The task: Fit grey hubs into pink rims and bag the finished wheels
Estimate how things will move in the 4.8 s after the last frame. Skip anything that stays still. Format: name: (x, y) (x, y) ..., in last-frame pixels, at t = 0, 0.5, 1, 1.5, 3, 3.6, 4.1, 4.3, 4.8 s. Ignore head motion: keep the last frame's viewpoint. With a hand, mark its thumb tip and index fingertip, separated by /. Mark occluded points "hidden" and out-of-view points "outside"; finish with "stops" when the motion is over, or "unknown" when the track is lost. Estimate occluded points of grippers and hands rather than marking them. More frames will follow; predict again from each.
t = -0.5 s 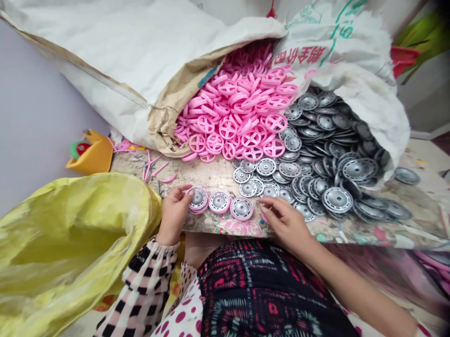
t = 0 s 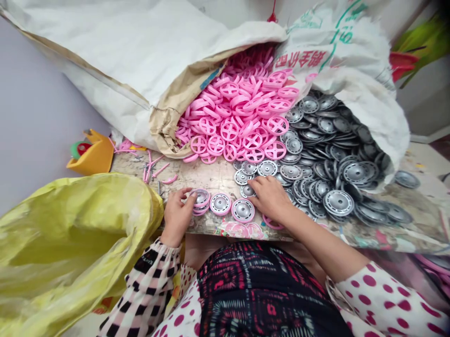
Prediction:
pink spoked rim: (273, 221) (273, 221) (273, 216) (274, 219) (263, 226) (219, 203) stops
grey hub disc: (274, 201) (275, 208) (277, 215) (276, 218) (263, 231) (219, 202) stops
left hand: (195, 193)/(191, 189) (197, 193)/(193, 189) (197, 193)/(192, 186) (235, 213)/(237, 207) (266, 232)/(265, 221) (221, 218)/(218, 221) (221, 218)/(219, 226) stops
right hand: (249, 196)/(248, 185) (255, 198)/(251, 183) (274, 223)/(274, 208) (270, 226)/(271, 208) (271, 225)/(262, 216) (224, 194)/(218, 190) (230, 196)/(222, 190) (259, 215)/(250, 205) (269, 220)/(264, 210)

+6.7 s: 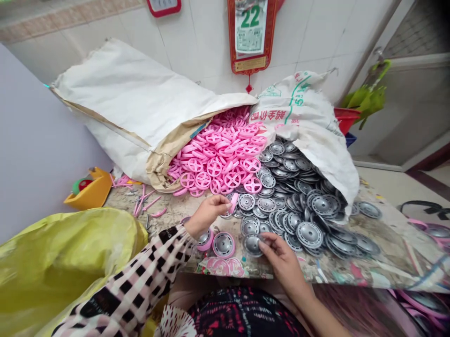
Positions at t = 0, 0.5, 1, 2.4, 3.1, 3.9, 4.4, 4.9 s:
grey hub disc: (253, 245) (237, 243) (241, 259) hidden hidden hidden hidden hidden
pink spoked rim: (230, 205) (237, 238) (242, 252) (230, 255) (281, 259) (273, 263) (274, 264) (256, 251)
grey hub disc: hidden hidden hidden hidden (312, 232) (274, 266) (275, 265) (257, 250)
left hand: (232, 206)/(230, 207) (239, 241)/(235, 235) (246, 254)/(243, 243) (230, 258)/(229, 243) (276, 254)/(278, 252) (279, 264)/(275, 257) (277, 275)/(272, 275) (273, 295)/(273, 292)
right hand: (261, 242)/(259, 237) (246, 242)/(248, 230) (248, 253)/(246, 244) (239, 254)/(241, 263) (309, 229)/(314, 221) (279, 263)/(278, 250) (279, 260)/(277, 251) (262, 249)/(259, 237)

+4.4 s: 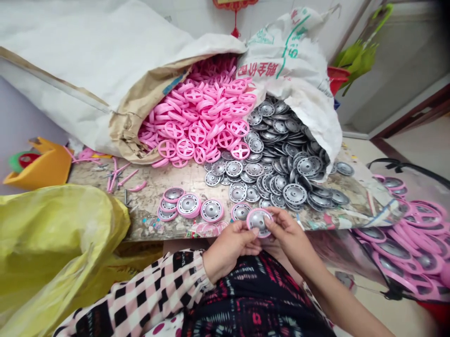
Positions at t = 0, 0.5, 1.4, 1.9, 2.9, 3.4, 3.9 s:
pink spoked rim: (259, 223) (242, 213) (233, 214) stops
grey hub disc: (260, 223) (243, 212) (234, 212) stops
pink spoked rim: hidden hidden hidden hidden (222, 151) (219, 138) (236, 173)
left hand: (262, 231)/(256, 232) (258, 247)/(258, 246) (271, 253)/(264, 262) (273, 252)/(265, 258) (228, 139)/(227, 140) (235, 129)/(235, 132) (234, 175)/(225, 176)
right hand: (264, 218)/(261, 211) (247, 211)/(245, 202) (235, 223)/(230, 204) (233, 220)/(235, 202) (237, 221)/(240, 205) stops

